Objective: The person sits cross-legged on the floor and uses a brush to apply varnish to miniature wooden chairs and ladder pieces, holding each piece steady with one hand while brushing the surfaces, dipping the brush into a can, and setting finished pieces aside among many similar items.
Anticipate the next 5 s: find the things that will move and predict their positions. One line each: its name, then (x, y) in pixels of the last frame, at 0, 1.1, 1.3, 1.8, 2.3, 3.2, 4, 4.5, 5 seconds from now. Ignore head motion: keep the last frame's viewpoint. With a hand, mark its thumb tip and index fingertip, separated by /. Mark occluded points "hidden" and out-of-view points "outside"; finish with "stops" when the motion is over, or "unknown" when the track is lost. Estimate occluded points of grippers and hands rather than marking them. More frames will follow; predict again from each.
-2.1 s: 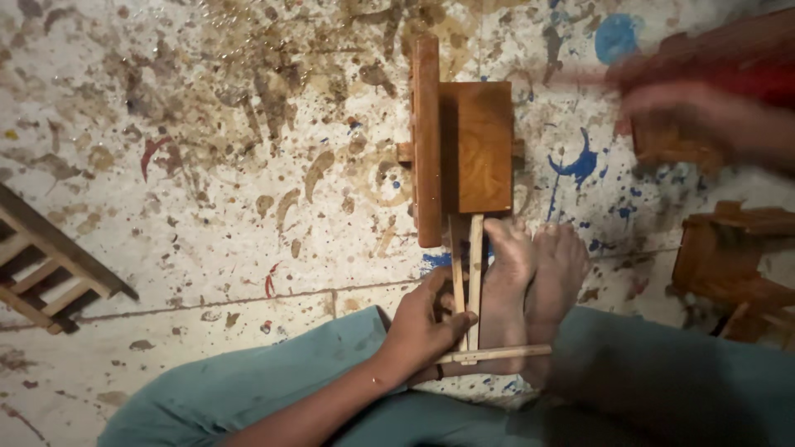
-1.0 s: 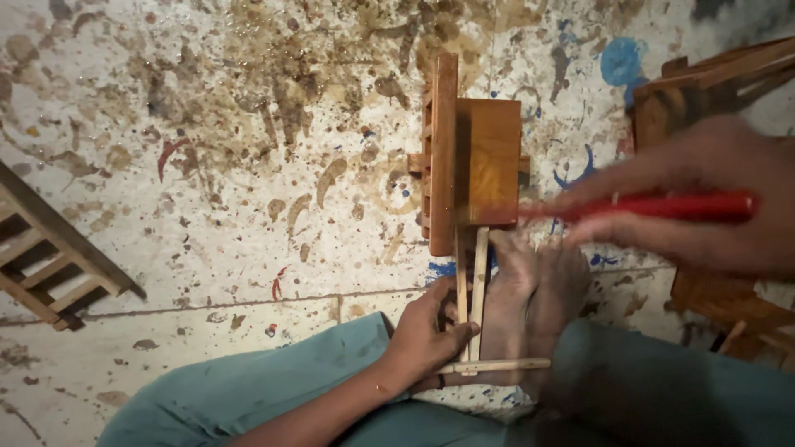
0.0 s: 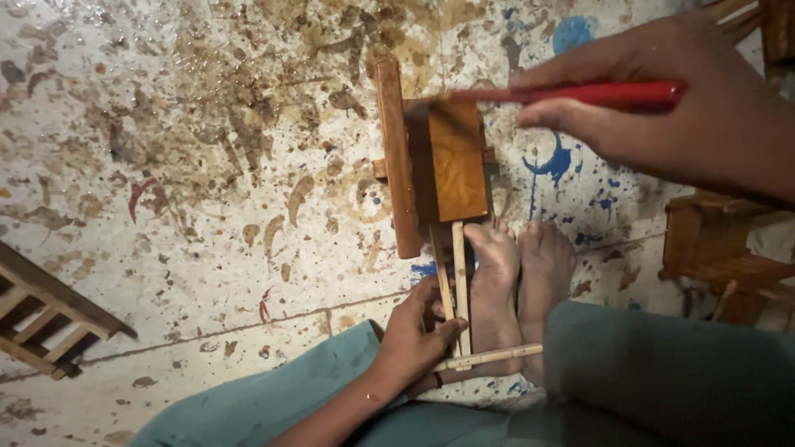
red-handled paintbrush: (553, 96) (593, 98) (610, 54) (576, 150) (567, 57) (555, 179) outside outside outside
miniature wooden cart with pale T-shaped yoke: (441, 209) (438, 209) (433, 203) (409, 190) (402, 189) (400, 183) (364, 113) (359, 100) (312, 107)
left hand: (462, 324)/(452, 283) (457, 324)/(445, 283) (453, 318)/(442, 275) (443, 302)/(423, 262) (439, 304)/(425, 262) (435, 296)/(418, 259) (389, 222)/(391, 211) (362, 160)/(402, 185) (283, 165)/(320, 175)
right hand: (550, 132)/(532, 107) (572, 120)/(558, 110) (591, 81)/(580, 45) (565, 190)/(553, 167) (540, 96)/(522, 58) (549, 232)/(523, 208) outside outside outside

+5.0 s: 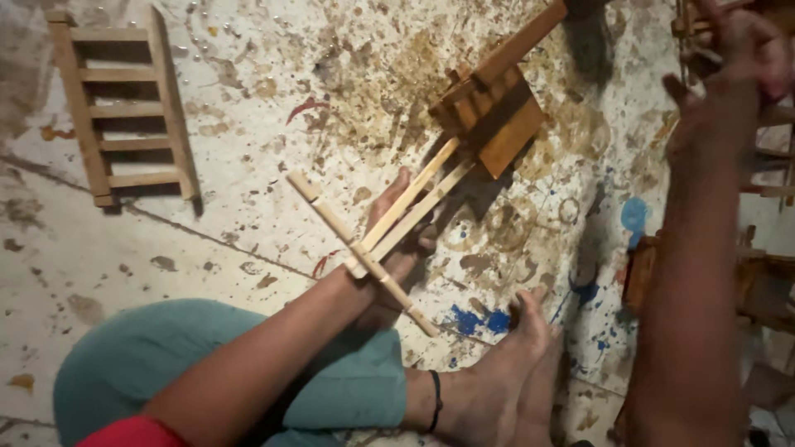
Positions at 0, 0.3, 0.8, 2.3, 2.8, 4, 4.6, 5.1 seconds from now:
red-handled paintbrush: (733, 31) (680, 44) (696, 31) (407, 193) (468, 209) (422, 236) (427, 247) (459, 227)
miniature wooden cart with pale T-shaped yoke: (467, 144) (476, 131) (436, 80) (432, 93) stops
left hand: (409, 169)/(432, 194) (398, 152)/(430, 179) outside/(307, 31) (205, 3)/outside outside outside outside outside
right hand: (738, 34)/(726, 35) (680, 60)/(690, 43) (749, 58)/(704, 53) (444, 231)/(430, 233) (501, 239)/(484, 231) (420, 267)/(422, 252) (442, 271)/(445, 258) (467, 249)/(473, 231)

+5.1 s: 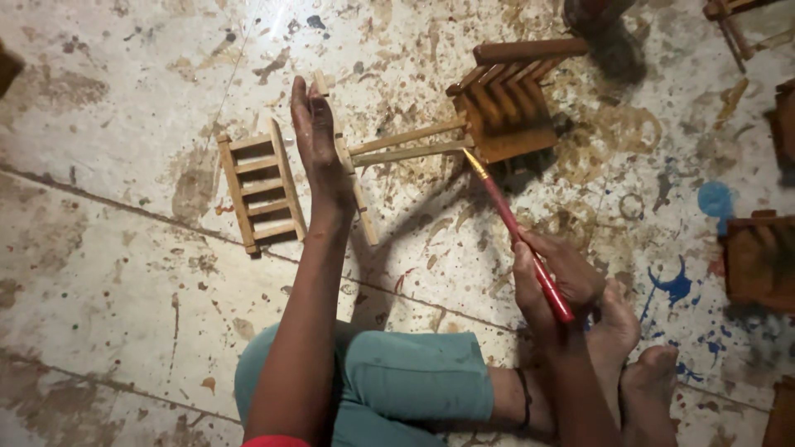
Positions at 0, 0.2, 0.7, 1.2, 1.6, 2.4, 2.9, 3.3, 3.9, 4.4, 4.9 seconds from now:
red-handled paintbrush: (514, 231) (528, 206) (506, 229) (505, 259) (610, 258) (662, 236) (537, 249) (558, 262) (542, 263) (595, 225) (558, 262)
miniature wooden cart with pale T-shaped yoke: (475, 128) (476, 126) (482, 132) (486, 151) (502, 150) (542, 137) (493, 138) (488, 139) (495, 137) stops
left hand: (315, 100)/(299, 76) (319, 102)/(302, 77) (339, 113)/(316, 84) (333, 147)/(327, 105) (331, 141)/(335, 90) (451, 126)/(398, 66) (347, 192)/(359, 153) (354, 188)/(332, 161) (363, 194)/(350, 168) (361, 192)/(351, 167) (356, 187)/(355, 160)
right hand: (525, 249)/(527, 232) (523, 234)/(525, 217) (506, 246)/(505, 228) (524, 275)/(519, 259) (631, 275)/(618, 253) (679, 252)/(664, 228) (573, 258)/(559, 243) (567, 271)/(559, 257) (565, 274)/(557, 261) (603, 239)/(600, 225) (584, 269)/(573, 259)

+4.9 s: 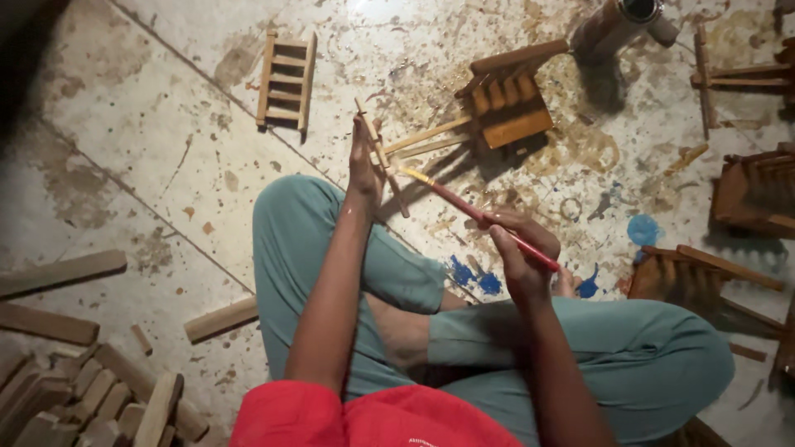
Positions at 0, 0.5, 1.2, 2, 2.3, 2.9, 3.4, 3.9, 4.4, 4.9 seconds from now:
red-handled paintbrush: (477, 216) (496, 224) (510, 178) (506, 164) (505, 159) (488, 173) (483, 117) (476, 171) (466, 143) (489, 178)
right hand: (495, 228)/(489, 216) (513, 224)/(503, 223) (519, 170)/(506, 161) (517, 160)/(501, 154) (521, 138)/(502, 138) (495, 163)/(487, 166) (498, 90)/(492, 96) (491, 188)/(486, 175) (488, 152)/(484, 140) (517, 181)/(506, 175)

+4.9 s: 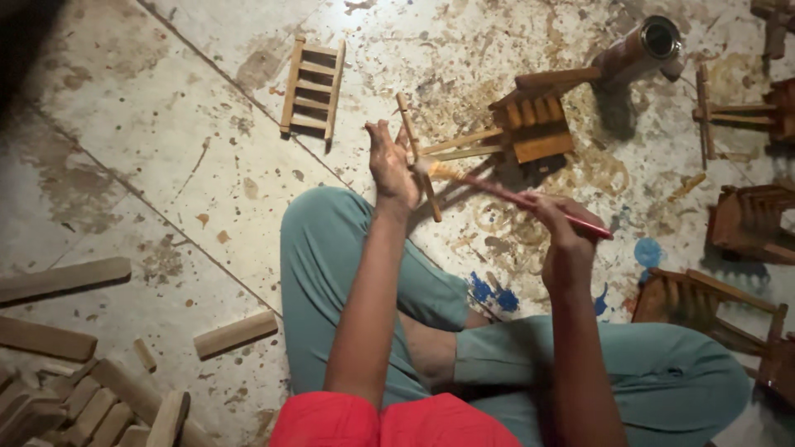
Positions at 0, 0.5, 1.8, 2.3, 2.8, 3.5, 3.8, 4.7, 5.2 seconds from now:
red-handled paintbrush: (515, 199) (499, 189) (494, 166) (491, 154) (486, 137) (713, 84) (689, 62) (479, 191) (497, 227)
right hand: (544, 204)/(533, 197) (522, 194)/(518, 185) (511, 163)/(507, 155) (509, 153)/(502, 143) (497, 135)/(493, 128) (723, 78)/(720, 82) (679, 50)/(680, 48) (492, 215)/(493, 200) (505, 246)/(506, 229)

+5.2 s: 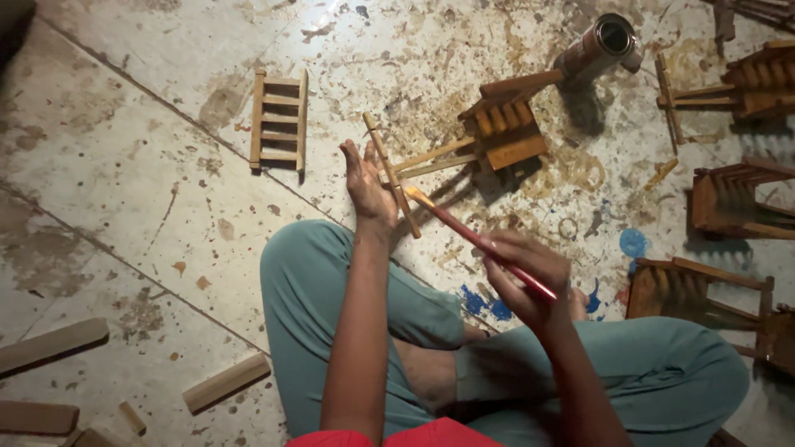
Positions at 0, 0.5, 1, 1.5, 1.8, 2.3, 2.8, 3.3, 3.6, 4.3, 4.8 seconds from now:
red-handled paintbrush: (477, 241) (469, 227) (447, 159) (492, 248) (448, 150) (500, 263) (441, 173) (497, 196) (487, 207) (473, 219) (492, 222)
left hand: (341, 150)/(365, 137) (341, 149)/(360, 136) (344, 144)/(353, 131) (343, 145)/(355, 136) (340, 143)/(368, 132) (340, 149)/(359, 142) (337, 149)/(355, 144) (339, 147)/(357, 141) (338, 152)/(342, 138) (344, 151)/(334, 133) (347, 149)/(333, 132)
right hand: (488, 259)/(486, 242) (484, 245)/(480, 226) (460, 175)/(457, 158) (502, 259)/(500, 244) (459, 167)/(458, 151) (506, 270)/(505, 256) (449, 190)/(447, 173) (507, 200)/(507, 190) (498, 212)/(499, 203) (483, 226)/(483, 216) (497, 225)/(497, 218)

